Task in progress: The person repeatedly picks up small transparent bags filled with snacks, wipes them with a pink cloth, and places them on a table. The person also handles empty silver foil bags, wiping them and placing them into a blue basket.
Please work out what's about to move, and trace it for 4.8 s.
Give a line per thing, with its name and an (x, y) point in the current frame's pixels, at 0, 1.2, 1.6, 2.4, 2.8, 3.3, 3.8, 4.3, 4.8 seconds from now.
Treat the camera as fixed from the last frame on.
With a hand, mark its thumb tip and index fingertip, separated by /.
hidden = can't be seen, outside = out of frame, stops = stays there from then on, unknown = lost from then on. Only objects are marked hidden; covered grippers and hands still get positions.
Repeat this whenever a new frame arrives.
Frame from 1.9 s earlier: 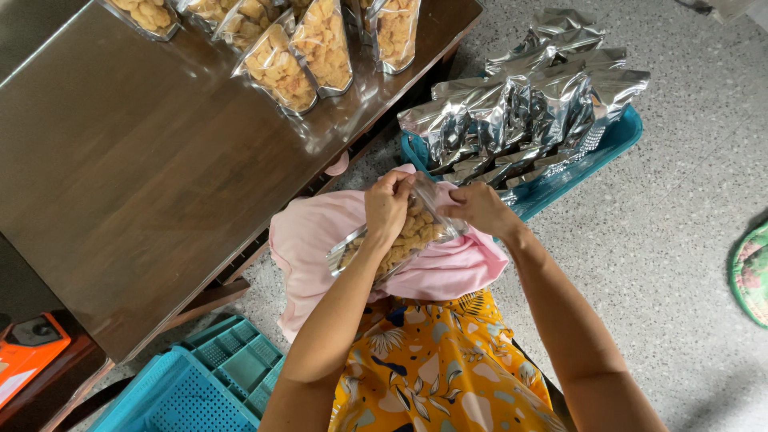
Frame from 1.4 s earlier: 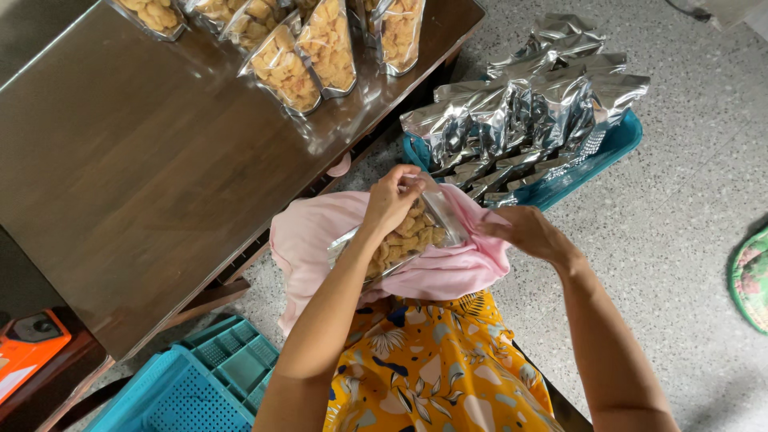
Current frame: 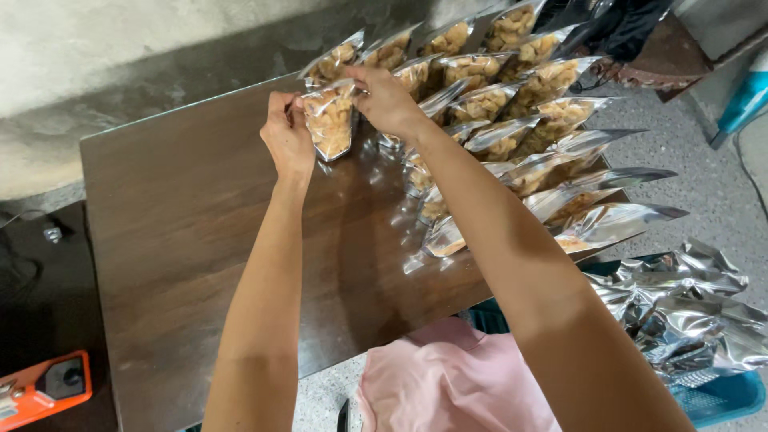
pink cloth: (454, 384) (454, 384) (454, 384) (454, 384) (454, 400) outside (490, 401) outside (470, 403)
clear-front foil snack bag: (330, 120) (352, 110) stops
clear-front foil snack bag: hidden hidden (600, 304) (520, 378) (493, 376) (496, 369) (468, 395) (491, 360) (487, 362)
left hand: (298, 98)/(298, 100) (567, 328)/(558, 333) (570, 335)/(564, 316) (469, 350)/(460, 354) (440, 371)/(439, 367) (448, 375)/(446, 371) (460, 406)/(462, 402) (452, 383)/(452, 382) (450, 382)/(456, 379)
right hand: (356, 98)/(346, 70) (597, 278)/(588, 254) (610, 315)/(613, 310) (592, 365)/(590, 347) (570, 380)/(564, 384) outside (469, 413)/(489, 369) (679, 431)/(640, 398) (494, 413)/(487, 403)

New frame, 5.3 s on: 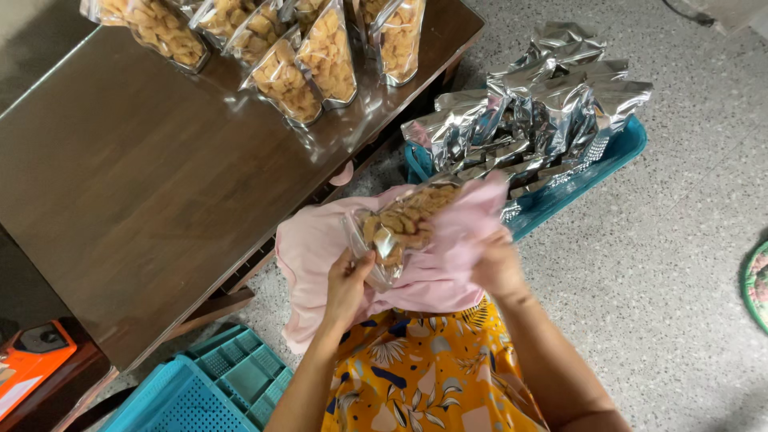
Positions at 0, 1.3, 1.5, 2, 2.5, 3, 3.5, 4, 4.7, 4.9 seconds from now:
pink cloth: (402, 264) (385, 240) (400, 259) (396, 248) (407, 265) (400, 255) (426, 250) (409, 271) stops
clear-front foil snack bag: (400, 224) (384, 249) (389, 239) (380, 226) (402, 234) (384, 252) (370, 262) (395, 241) (401, 238) (401, 236)
left hand: (369, 255)/(373, 252) (359, 274)/(362, 273) (360, 268)/(365, 262) (371, 269)/(364, 264) (368, 268)/(368, 264) (366, 273)/(364, 269) (378, 227)/(393, 220) (404, 187)/(405, 185) stops
right hand: (476, 243)/(452, 221) (369, 252)/(384, 247) (412, 190)/(418, 191) (409, 284)/(407, 270) (506, 183)/(489, 183) (396, 205)/(403, 208) (537, 192)/(511, 183) (441, 224)/(452, 224) (466, 242)/(463, 240) (464, 224)/(458, 223)

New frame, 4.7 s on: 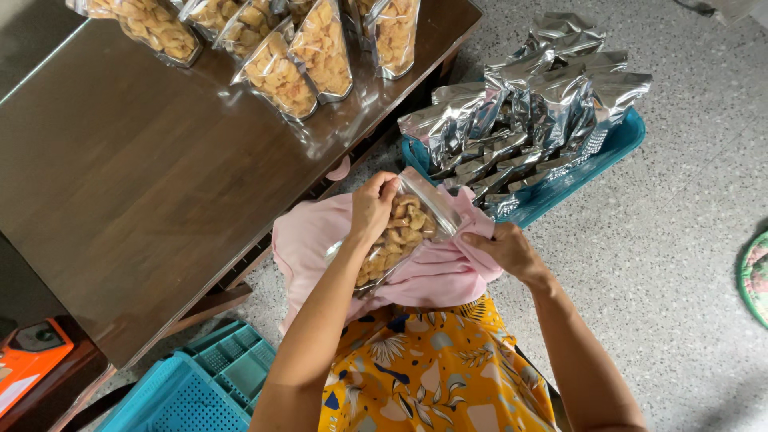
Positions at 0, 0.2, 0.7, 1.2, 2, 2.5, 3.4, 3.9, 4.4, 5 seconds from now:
pink cloth: (408, 266) (409, 263) (403, 264) (396, 268) (421, 259) (404, 264) (406, 269) (403, 268) (415, 252) (390, 261)
clear-front foil snack bag: (398, 234) (398, 233) (394, 238) (391, 238) (395, 242) (392, 240) (398, 242) (397, 242) (357, 250) (224, 140)
left hand: (398, 180)/(396, 178) (399, 182)/(397, 179) (398, 187)/(396, 185) (418, 184)/(418, 179) (430, 184)/(402, 182) (421, 191)/(408, 176) (406, 184)/(407, 180) (412, 186)/(411, 183) (360, 201)/(357, 209) (126, 126)/(131, 135)
right hand: (464, 238)/(461, 236) (462, 221)/(456, 220) (427, 209)/(434, 207) (450, 229)/(448, 227) (548, 220)/(544, 214) (443, 220)/(449, 210) (421, 193)/(419, 190) (451, 233)/(462, 237) (459, 180)/(461, 176) (189, 77)/(175, 59)

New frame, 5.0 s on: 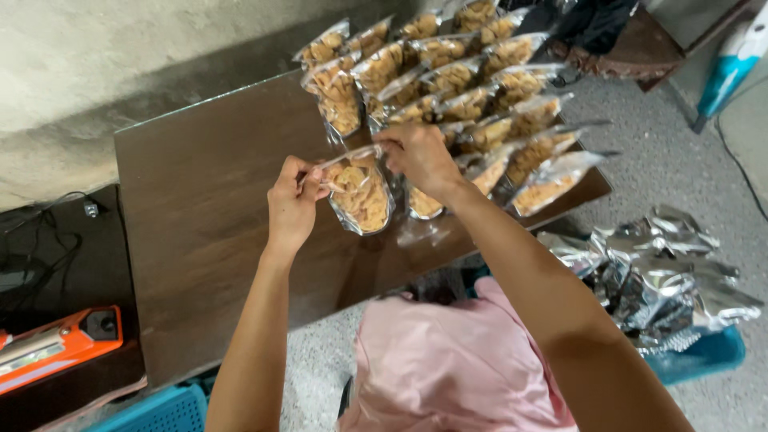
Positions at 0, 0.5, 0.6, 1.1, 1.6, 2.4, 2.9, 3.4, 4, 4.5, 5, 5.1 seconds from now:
pink cloth: (450, 366) (450, 366) (450, 366) (450, 366) (450, 366) (450, 366) (450, 366) (460, 339) (492, 337) (480, 349) (458, 332) (456, 341)
clear-front foil snack bag: (358, 192) (347, 120) (344, 120) (347, 94) stops
clear-front foil snack bag: hidden hidden hidden hidden hidden (622, 296) (502, 295) (434, 296) (465, 313) (475, 310) (446, 328) (451, 328)
left hand: (318, 168)/(316, 174) (317, 110)/(316, 101) (316, 110)/(314, 95) (464, 224)/(466, 236) (531, 307)/(528, 296) (606, 299)/(600, 273) (464, 288)/(464, 279) (380, 296)/(387, 286) (444, 318)/(451, 314) (440, 310)/(439, 318) (426, 336)/(426, 336) (426, 332)/(422, 335)
right hand: (382, 150)/(375, 133) (363, 84)/(355, 71) (376, 82)/(368, 66) (656, 249)/(651, 246) (659, 254)/(657, 230) (661, 301)/(648, 288) (578, 288)/(574, 278) (560, 291)/(557, 295) (524, 377)/(515, 362) (567, 393)/(542, 388) (461, 324)/(474, 334) (489, 306)/(496, 309)

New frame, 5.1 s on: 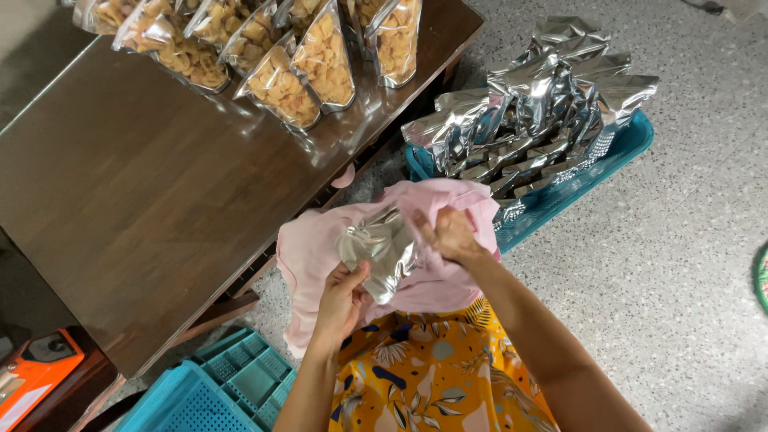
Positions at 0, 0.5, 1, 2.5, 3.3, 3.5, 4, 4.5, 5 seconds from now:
pink cloth: (396, 258) (458, 248) (385, 233) (376, 255) (402, 261) (395, 258) (399, 262) (401, 263) (429, 252)
clear-front foil snack bag: (384, 248) (415, 217) (394, 256) (400, 225) (401, 249) stops
left hand: (360, 262)/(359, 266) (384, 276)/(382, 270) (370, 297)/(381, 282) (363, 189)/(370, 186) (404, 197)/(405, 191) (400, 197)/(403, 189) (403, 193)/(403, 191) (402, 192)/(401, 190) (436, 193)/(403, 185)
right hand: (419, 212)/(431, 212) (590, 237)/(566, 218) (410, 217)/(432, 231) (440, 244)/(448, 244) (439, 215)/(452, 219) (411, 190)/(427, 189) (457, 241)/(466, 243) (433, 214)/(446, 218) (579, 222)/(579, 210)

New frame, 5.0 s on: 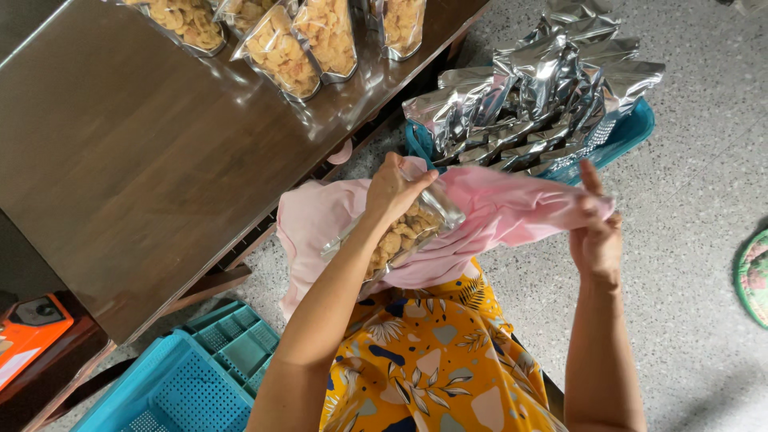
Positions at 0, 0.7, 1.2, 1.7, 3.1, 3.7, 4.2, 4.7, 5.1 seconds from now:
pink cloth: (426, 234) (399, 245) (394, 245) (391, 239) (385, 235) (391, 240) (403, 243) (372, 256) (372, 256)
clear-front foil snack bag: (400, 233) (398, 231) (394, 234) (398, 236) (398, 238) (401, 235) (382, 247) (246, 179) (150, 72)
left hand: (435, 175)/(402, 165) (433, 174)/(408, 164) (426, 181)/(411, 159) (404, 176)/(406, 164) (405, 171)/(405, 167) (420, 174)/(421, 168) (398, 196)/(401, 190) (196, 154)/(198, 143) (108, 68)/(119, 71)
right hand: (578, 211)/(578, 199) (466, 206)/(467, 188) (437, 202)/(447, 187) (427, 184)/(442, 185) (412, 181)/(415, 167) (462, 222)/(474, 219) (490, 202)/(500, 198) (262, 115)/(245, 110) (149, 19)/(132, 15)

